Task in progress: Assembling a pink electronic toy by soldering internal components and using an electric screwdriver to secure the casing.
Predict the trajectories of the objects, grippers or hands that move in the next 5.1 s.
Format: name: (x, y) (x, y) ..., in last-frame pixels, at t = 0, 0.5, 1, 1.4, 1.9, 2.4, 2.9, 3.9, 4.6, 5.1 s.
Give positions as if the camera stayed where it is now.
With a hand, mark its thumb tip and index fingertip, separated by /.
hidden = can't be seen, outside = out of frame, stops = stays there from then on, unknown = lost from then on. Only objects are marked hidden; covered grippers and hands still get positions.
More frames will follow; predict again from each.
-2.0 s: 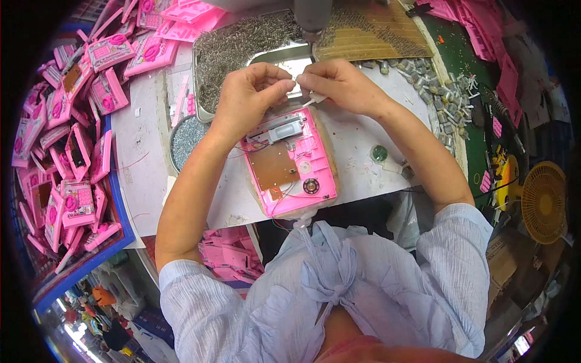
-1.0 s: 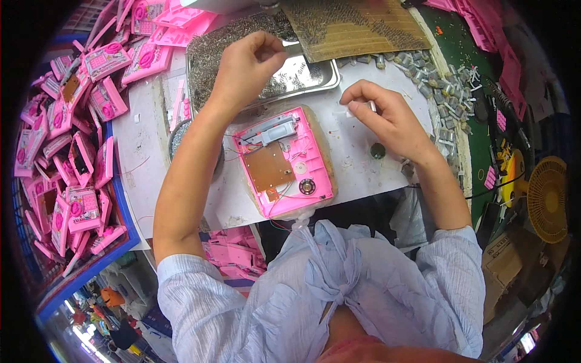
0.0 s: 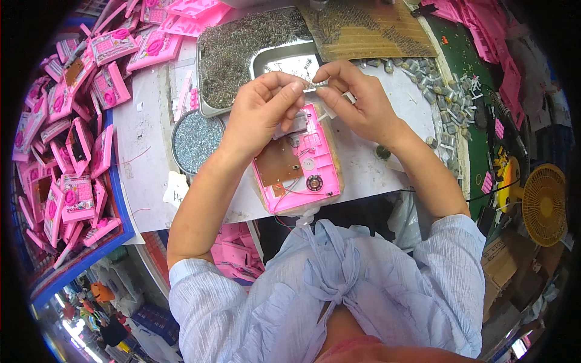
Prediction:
white plastic latch piece: (329, 109) (349, 114) hidden hidden hidden hidden hidden (326, 162) (321, 162) (317, 162)
small metal spring: (309, 88) (318, 101) (303, 148) (293, 159) hidden hidden hidden (297, 161) hidden hidden
left hand: (293, 75)/(303, 93) (305, 89)/(302, 86) (315, 127)/(324, 135) (298, 133)/(311, 142) (311, 160)/(292, 198) (306, 189)/(314, 192) (315, 193)/(322, 204) (289, 159)/(285, 157) (279, 159)/(278, 157) (295, 167)/(294, 157)
right hand: (320, 97)/(318, 80) (322, 110)/(319, 95) (315, 150)/(307, 144) (315, 156)/(307, 147) (316, 166)/(305, 161) (322, 158)/(306, 138) (319, 192)/(311, 176) (342, 166)/(334, 153) (322, 171)/(321, 165) (438, 102)/(442, 95)

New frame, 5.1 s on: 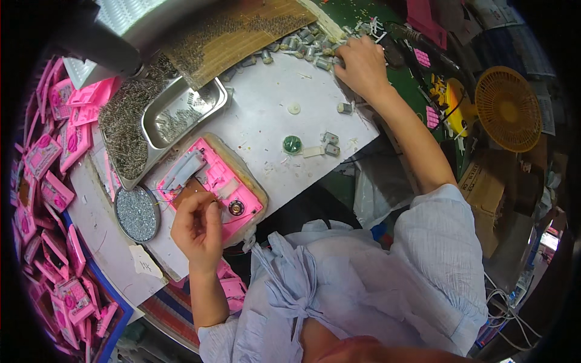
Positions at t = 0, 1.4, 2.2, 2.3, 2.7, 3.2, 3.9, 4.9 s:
small grey motor: hidden (335, 137) (296, 139) (295, 138) (249, 202) (248, 201) (258, 211) (216, 171)
left hand: (212, 202)/(207, 194) (242, 32)/(232, 30) (238, 181)/(238, 170) (245, 204)/(244, 194) (253, 214)/(236, 201) (246, 214)/(235, 211) (243, 215)/(232, 214) (218, 214)/(199, 199)
right hand: (339, 64)/(340, 54) (342, 151)/(326, 129) (299, 141)/(286, 130) (305, 144)/(288, 128) (259, 213)/(239, 189) (260, 207)/(239, 180) (263, 212)/(243, 208) (228, 167)/(218, 159)

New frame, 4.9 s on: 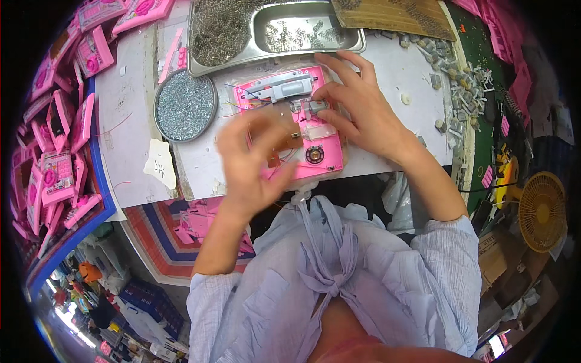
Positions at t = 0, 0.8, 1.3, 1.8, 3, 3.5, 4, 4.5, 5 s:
black soldering iron: hidden hidden hidden hidden (502, 149) (390, 157) (383, 155) (392, 158) (390, 150)
left hand: (291, 151)/(288, 124) (254, 131)/(245, 119) (282, 124)/(277, 98) (291, 105)/(294, 102) (305, 119)/(302, 115) (309, 118)/(306, 111) (309, 118)/(308, 112) (310, 118)/(307, 113) (308, 110)/(306, 103)
right hand: (326, 111)/(321, 97) (274, 110)/(267, 104) (300, 114)/(296, 106) (309, 106)/(310, 99) (516, 181)/(505, 152) (374, 160)/(384, 142) (367, 159)/(377, 141) (378, 160)/(391, 144) (374, 152)/(386, 133)

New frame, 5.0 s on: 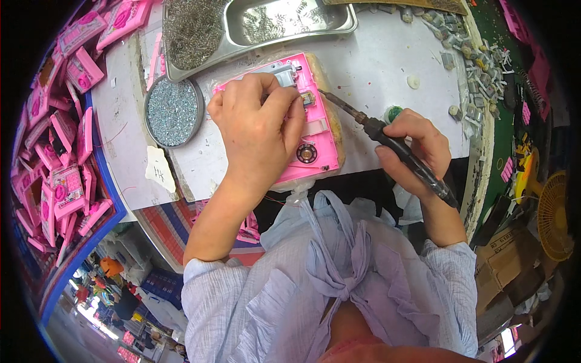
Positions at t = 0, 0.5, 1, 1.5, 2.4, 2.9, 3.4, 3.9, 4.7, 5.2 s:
black soldering iron: (393, 145) (393, 144) (393, 143) (396, 140) (347, 93) (291, 75) (288, 103) (374, 122) (341, 139) (343, 141)
left hand: (297, 103)/(293, 97) (295, 104)/(295, 96) (295, 105)/(296, 97) (296, 106)/(295, 96) (261, 99)/(258, 90) (266, 103)/(266, 98) (261, 101)/(256, 101) (268, 105)/(258, 105) unknown

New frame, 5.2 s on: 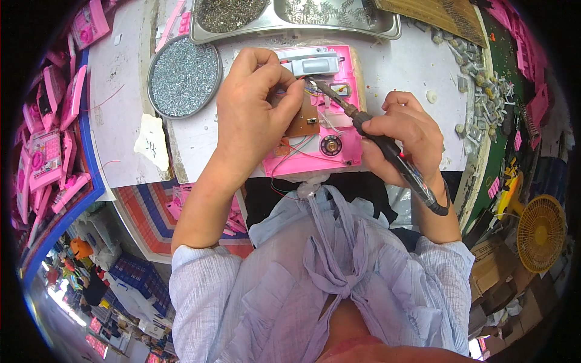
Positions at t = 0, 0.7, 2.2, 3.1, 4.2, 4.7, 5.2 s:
black soldering iron: (378, 138) (375, 130) (380, 134) (394, 143) (421, 138) (418, 157) (411, 155)
left hand: (298, 86)/(288, 83) (297, 85)/(286, 84) (299, 83)/(288, 83) (298, 84)/(288, 83) (319, 117)/(321, 109) (321, 134)/(320, 126) (315, 135)/(321, 125)
right hand: (362, 138)/(369, 126) (362, 128)/(363, 117) (363, 134)/(373, 116) (379, 142)/(387, 129) (402, 144)/(424, 121) (405, 159)/(403, 145) (391, 155)/(389, 141)

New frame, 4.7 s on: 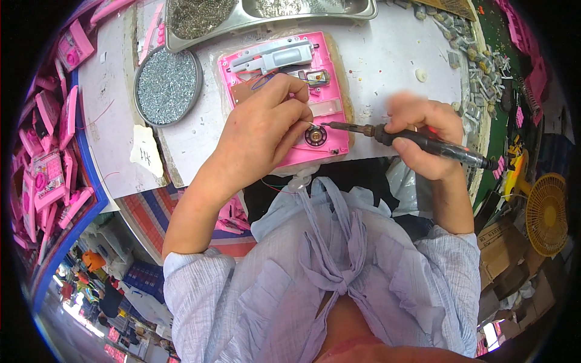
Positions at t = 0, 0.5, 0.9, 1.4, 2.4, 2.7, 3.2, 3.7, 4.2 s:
black soldering iron: (409, 140) (401, 137) (403, 139) (405, 141) (411, 141) (524, 173) (546, 146) hidden hidden
left hand: (304, 125)/(302, 117) (299, 127)/(303, 116) (299, 128)/(304, 116) (298, 132)/(306, 120) (297, 135)/(303, 125) (290, 130)/(296, 120) (284, 133)/(296, 117) (295, 140)/(302, 119) (296, 87)/(292, 70)
right hand: (395, 143)/(391, 128) (379, 140)/(375, 125) (387, 143)/(383, 127) (391, 147)/(387, 130) (398, 141)/(396, 126) (528, 174)/(531, 170) (538, 119)/(537, 120) (357, 85)/(359, 79) (325, 76)/(340, 72)

